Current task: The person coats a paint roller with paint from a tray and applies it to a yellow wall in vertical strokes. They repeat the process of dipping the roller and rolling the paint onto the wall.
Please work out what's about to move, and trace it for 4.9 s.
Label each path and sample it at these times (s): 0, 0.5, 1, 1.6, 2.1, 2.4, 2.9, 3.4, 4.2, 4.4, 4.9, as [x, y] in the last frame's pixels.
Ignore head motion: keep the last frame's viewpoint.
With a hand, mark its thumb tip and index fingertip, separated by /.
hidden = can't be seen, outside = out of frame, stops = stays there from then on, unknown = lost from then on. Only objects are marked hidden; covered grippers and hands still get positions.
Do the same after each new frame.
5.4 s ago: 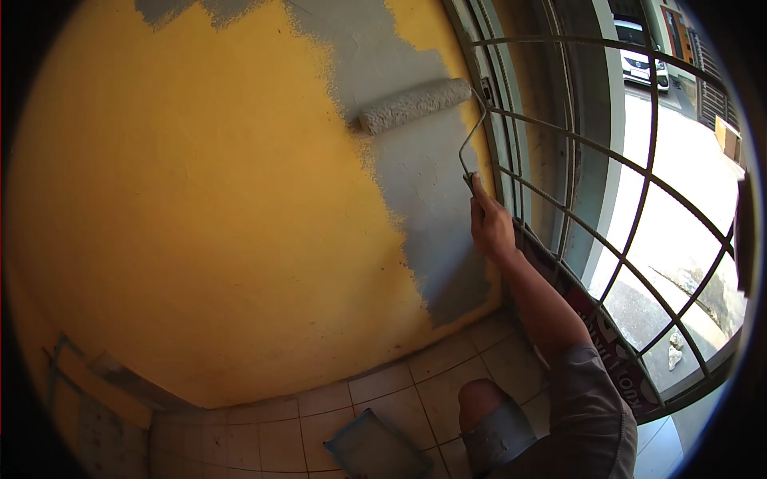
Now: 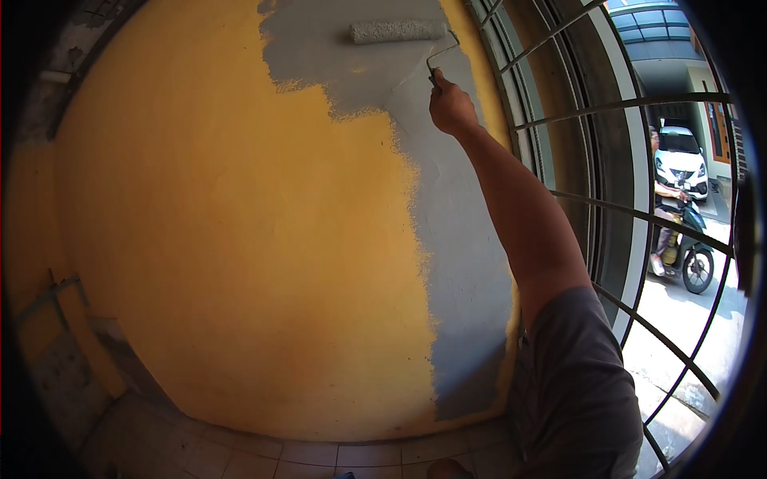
paint roller with blue handle: [398, 31] [408, 48] [414, 60] [454, 175] [471, 288] [473, 324] [469, 389] [436, 438] [432, 421] [432, 414] [427, 388]
right hand: [437, 90]/[436, 70] [450, 117]/[449, 96] [457, 136]/[458, 114] [483, 267]/[488, 243] [492, 360]/[497, 342] [492, 389]/[498, 372] [486, 445]/[494, 441] [450, 469]/[453, 472] [445, 457]/[448, 459] [445, 453]/[449, 455] [448, 435]/[447, 441]

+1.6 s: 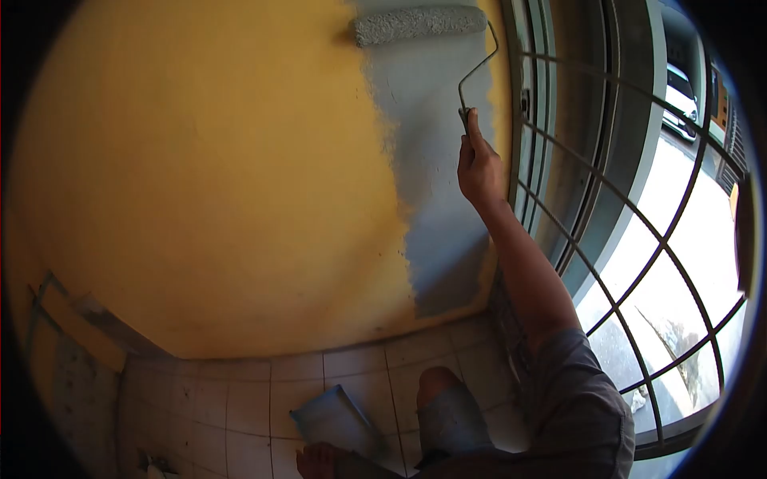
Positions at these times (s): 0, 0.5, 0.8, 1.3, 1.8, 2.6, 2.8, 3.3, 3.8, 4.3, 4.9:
paint roller with blue handle: [421, 24] [448, 167] [452, 211] [450, 287] [419, 341] [413, 323] [412, 316] [403, 290] [385, 221] [397, 236] [405, 270]
left hand: [298, 446]/[310, 436] [285, 447]/[295, 442] [279, 439]/[289, 432] [274, 438]/[283, 428] [276, 453]/[284, 447] [288, 456]/[289, 452] [291, 453]/[292, 450] [293, 454]/[294, 448] [298, 453]/[297, 447] [301, 455]/[298, 448] [300, 460]/[295, 453]
right hand: [465, 141]/[471, 111] [476, 258]/[483, 237] [477, 291]/[484, 272] [472, 355]/[481, 349] [437, 378]/[441, 379] [430, 364]/[434, 366] [430, 360]/[434, 362] [431, 345]/[431, 351] [421, 297]/[420, 299] [424, 309]/[427, 314] [430, 332]/[430, 338]

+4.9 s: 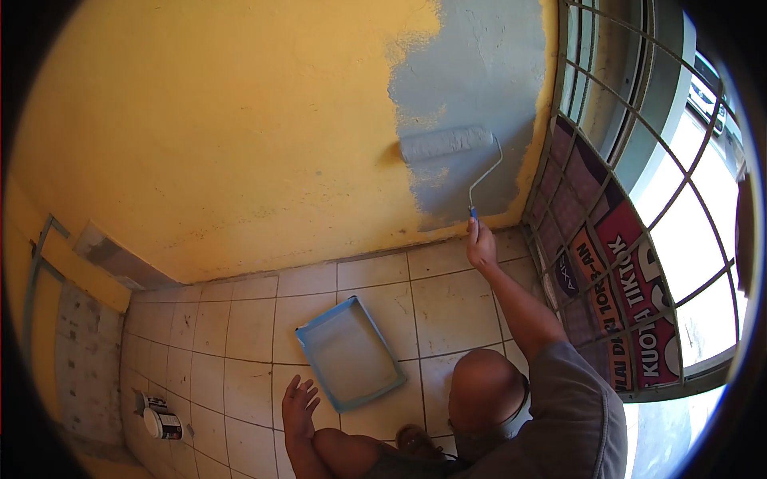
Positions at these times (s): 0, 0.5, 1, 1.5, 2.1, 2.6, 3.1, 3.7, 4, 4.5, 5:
paint roller with blue handle: [446, 144] [423, 39] [419, 32] [419, 46] outside outside outside hidden hidden hidden outside
left hand: [303, 385]/[297, 377] [312, 375]/[304, 369] [314, 373]/[305, 368] [313, 373]/[307, 366] [295, 362]/[295, 354] [300, 367]/[315, 357] [297, 370]/[312, 355] [302, 364]/[314, 353] [304, 362]/[319, 354] [303, 362]/[320, 353] [317, 361]/[320, 347]
right hand: [473, 218]/[471, 230] [463, 130]/[463, 149] [452, 127]/[452, 144] [455, 136]/[455, 152] outside [446, 54]/[449, 77] [440, 26]/[443, 54] unknown

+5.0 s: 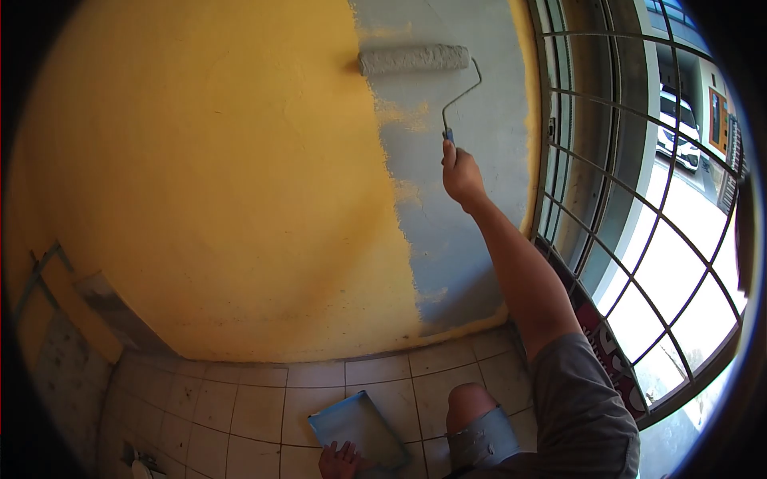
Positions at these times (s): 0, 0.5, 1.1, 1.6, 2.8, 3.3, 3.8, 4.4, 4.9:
paint roller with blue handle: [415, 59] [422, 30] [424, 113] [422, 112] [372, 141] [348, 87] [333, 44] [339, 69] [333, 52]
left hand: [337, 442]/[338, 431] [328, 442]/[339, 437] [328, 446]/[339, 439] [328, 447]/[338, 440] [326, 449]/[340, 440] stops
right hand: [447, 143]/[448, 165] [438, 96]/[438, 125] [453, 200]/[455, 217] [452, 197]/[453, 214] [419, 231]/[414, 225] [386, 186]/[382, 156] [374, 134]/[370, 108] [384, 164]/[380, 134] [381, 144]/[375, 116]

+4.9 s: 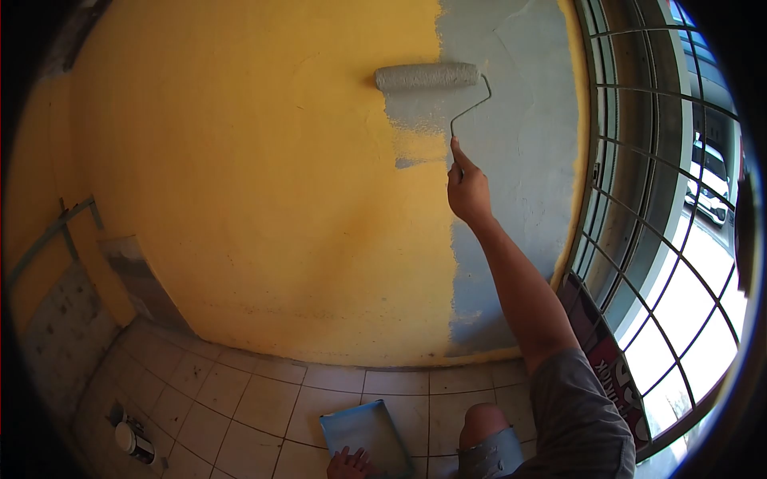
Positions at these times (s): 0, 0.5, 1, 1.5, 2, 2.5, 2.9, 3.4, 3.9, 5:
paint roller with blue handle: [427, 77] [429, 80] [426, 68] [423, 61] outside [415, 37] outside [413, 35] [413, 41] [416, 59]
right hand: [458, 167]/[455, 141] [456, 172]/[454, 145] [458, 154]/[455, 128] [452, 155]/[457, 125] [440, 60]/[439, 42] [446, 117]/[445, 96] [435, 51]/[435, 33] [443, 117]/[443, 93] [442, 125]/[443, 100] [443, 149]/[445, 123]

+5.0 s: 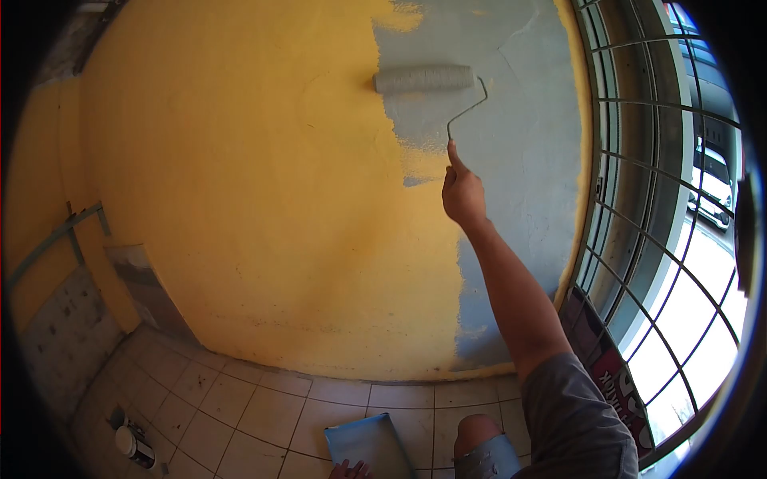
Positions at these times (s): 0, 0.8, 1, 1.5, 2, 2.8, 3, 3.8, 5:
paint roller with blue handle: [424, 80] [481, 100] [478, 73] [484, 119] [462, 182] [457, 152] [458, 165] [454, 145] [451, 168]
left hand: [335, 461]/[349, 455] [340, 457]/[350, 456] [344, 459]/[352, 458] [347, 461]/[361, 461] [372, 469]/[367, 464] [357, 471]/[364, 464] [355, 469]/[364, 463] [375, 477]/[367, 464] [373, 473]/[366, 462]
right hand: [451, 169]/[452, 143] [504, 185]/[506, 165] [504, 156]/[503, 137] [504, 209]/[507, 189] [485, 281]/[490, 262] [482, 234]/[470, 245] [481, 247]/[469, 261] [476, 227]/[466, 245] [469, 246]/[466, 261]

